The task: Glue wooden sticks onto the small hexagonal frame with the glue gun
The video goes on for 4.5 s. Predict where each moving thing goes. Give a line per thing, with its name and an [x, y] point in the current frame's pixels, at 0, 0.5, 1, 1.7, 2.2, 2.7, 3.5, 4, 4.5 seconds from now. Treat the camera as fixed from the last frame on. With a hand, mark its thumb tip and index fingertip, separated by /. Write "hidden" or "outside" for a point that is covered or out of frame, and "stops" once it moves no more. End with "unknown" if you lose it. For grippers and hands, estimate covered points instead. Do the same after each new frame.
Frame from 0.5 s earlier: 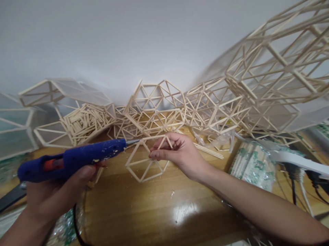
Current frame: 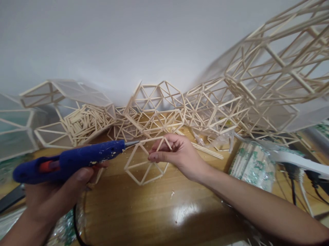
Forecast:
blue hot glue gun: [73, 161] [81, 159] [88, 157] [92, 158] [92, 158] [93, 158] [93, 157] [95, 158] [95, 161]
right hand: [147, 160]/[153, 151] [143, 167]/[148, 155] [143, 168]/[156, 156] [143, 171]/[155, 159] [142, 169]/[154, 158] [142, 172]/[153, 161] [142, 171]/[154, 160] [142, 174]/[153, 163] [144, 173]/[155, 161]

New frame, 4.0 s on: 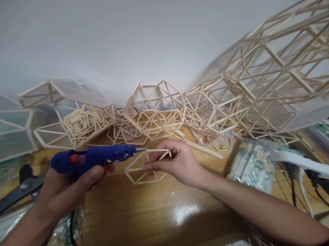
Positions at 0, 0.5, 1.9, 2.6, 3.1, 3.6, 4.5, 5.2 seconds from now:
blue hot glue gun: [95, 158] [94, 161] [87, 163] [91, 161] [75, 147] [72, 144] [66, 138] [74, 144]
small hexagonal wooden stick frame: [148, 166] [149, 165] [153, 155] [148, 158] [146, 162] [141, 168] [126, 165] [130, 180]
left hand: [104, 164]/[106, 165] [105, 166]/[103, 165] [102, 165]/[101, 159] [103, 163]/[102, 163] [100, 150]/[101, 152] unknown
right hand: [141, 174]/[152, 163] [143, 173]/[154, 161] [148, 153]/[149, 149] [148, 148]/[148, 152] [147, 151]/[151, 157] [140, 159]/[145, 160] [143, 166]/[147, 161] [146, 158]/[146, 164]

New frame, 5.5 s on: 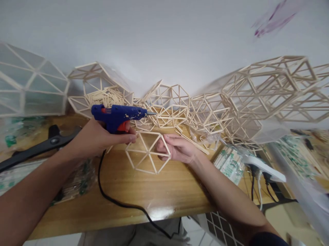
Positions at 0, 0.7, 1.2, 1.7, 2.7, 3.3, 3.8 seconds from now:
right hand: [163, 137]/[160, 147] [165, 141]/[162, 144] [164, 141]/[159, 148] [165, 146]/[163, 151] [153, 145]/[161, 152] [158, 145]/[156, 141] [157, 139]/[159, 138]

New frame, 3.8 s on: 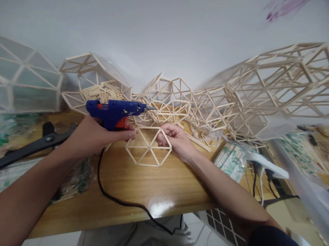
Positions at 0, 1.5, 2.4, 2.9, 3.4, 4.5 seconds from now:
blue hot glue gun: [115, 111] [116, 111] [110, 108] [111, 109] [124, 127] [126, 130]
small hexagonal wooden stick frame: [149, 147] [151, 145] [149, 141] [149, 136] [156, 132] [158, 134]
left hand: [136, 134]/[126, 126] [136, 133]/[128, 126] [135, 129]/[124, 124] [137, 124]/[125, 123] [131, 135]/[128, 136] [133, 137]/[127, 140]
right hand: [157, 136]/[159, 135] [157, 134]/[161, 133] [161, 125]/[157, 136] [152, 141]/[152, 136] [155, 133]/[157, 131] [154, 135]/[157, 133]

